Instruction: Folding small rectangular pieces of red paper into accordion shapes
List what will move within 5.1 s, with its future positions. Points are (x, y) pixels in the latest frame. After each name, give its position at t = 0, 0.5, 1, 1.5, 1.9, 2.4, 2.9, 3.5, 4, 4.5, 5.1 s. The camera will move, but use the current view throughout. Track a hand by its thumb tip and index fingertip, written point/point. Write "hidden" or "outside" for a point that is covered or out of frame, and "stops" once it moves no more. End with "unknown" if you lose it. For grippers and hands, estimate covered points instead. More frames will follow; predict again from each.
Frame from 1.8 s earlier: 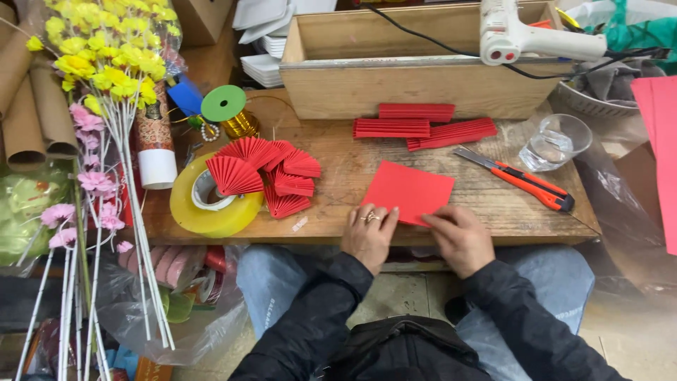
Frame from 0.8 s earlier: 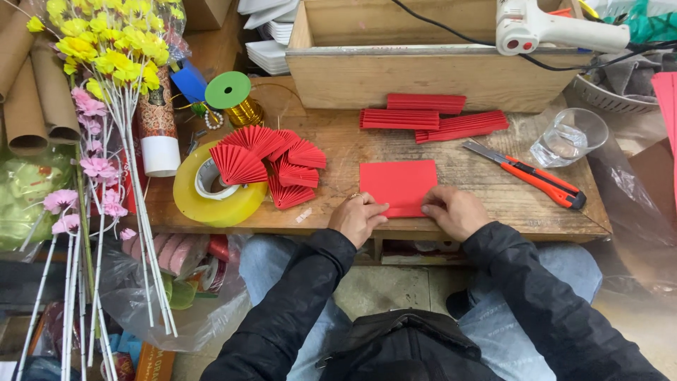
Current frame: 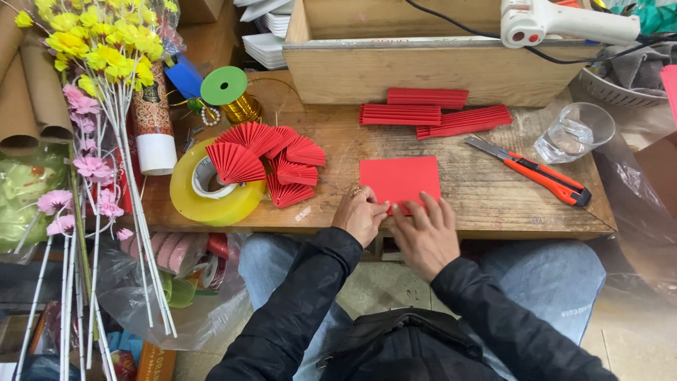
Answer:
red rectangular paper sheet: (400, 185) (398, 189) (400, 187) (380, 212) (395, 182) (406, 188) (400, 192) (402, 186) stops
left hand: (388, 216)/(389, 211) (402, 225)/(401, 207) (370, 239)/(366, 208) (378, 232)/(374, 240) (379, 205)/(378, 182) (386, 215)/(391, 200) (385, 220)/(388, 215) (384, 211)/(387, 199) (384, 212)/(388, 202) (388, 209)/(379, 201) (385, 218)/(388, 198)
right hand: (396, 227)/(395, 210) (439, 228)/(437, 212) (442, 227)/(439, 211) (430, 241)/(423, 227) (454, 221)/(452, 199) (440, 213)/(434, 204) (432, 222)/(428, 217) (431, 206)/(432, 202) (430, 205)/(430, 201) (430, 207)/(432, 203) (393, 225)/(393, 206)

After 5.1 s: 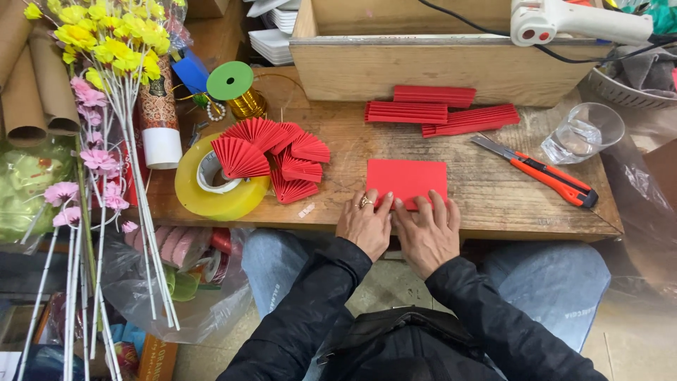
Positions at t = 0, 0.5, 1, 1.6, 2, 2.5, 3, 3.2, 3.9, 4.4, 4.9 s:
red rectangular paper sheet: (407, 184) (406, 183) (406, 185) (397, 205) (394, 203) (404, 177) (404, 191) stops
left hand: (390, 216)/(393, 195) (396, 224)/(397, 197) (407, 241)/(408, 209) (385, 250)/(383, 251) (381, 222)/(384, 235) (401, 206)/(402, 189) (390, 218)/(395, 209) (389, 216)/(392, 209) (387, 209)/(388, 201) (387, 210)/(387, 204) (384, 213)/(385, 208)
right hand: (397, 223)/(398, 204) (440, 229)/(438, 210) (441, 230)/(438, 210) (440, 234)/(435, 218) (472, 226)/(470, 213) (416, 221)/(406, 205) (436, 221)/(434, 208) (429, 219)/(430, 215) (429, 203)/(429, 199) (430, 207)/(428, 201) (397, 226)/(400, 205)

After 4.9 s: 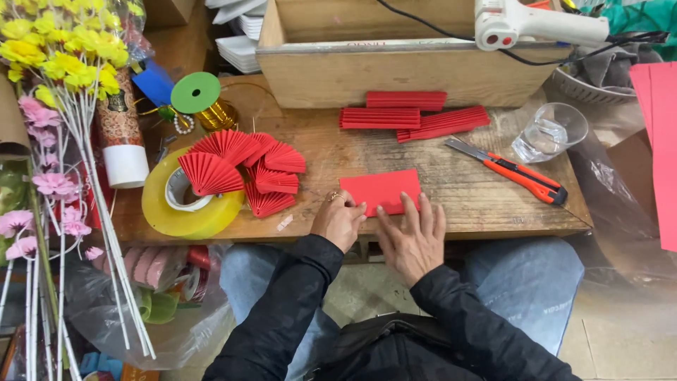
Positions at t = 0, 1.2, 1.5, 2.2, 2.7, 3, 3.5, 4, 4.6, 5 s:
red rectangular paper sheet: (381, 193) (323, 194) (361, 199) (385, 193) (364, 227) (387, 236) (412, 240) (383, 199) stops
left hand: (365, 218)/(366, 212) (359, 245)/(346, 208) (389, 256)/(379, 214) (356, 263)/(351, 217) (357, 242)/(361, 244) (377, 247)/(377, 244) (391, 241)/(385, 230) (379, 215)/(383, 208) (362, 223)/(373, 217) (370, 222)/(373, 213)
right hand: (378, 231)/(379, 210) (415, 225)/(412, 209) (400, 227)/(398, 205) (412, 227)/(409, 208) (396, 258)/(391, 240) (433, 245)/(435, 221) (427, 236)/(433, 201) (416, 211)/(412, 205) (410, 217)/(409, 211) (410, 212)/(409, 205)

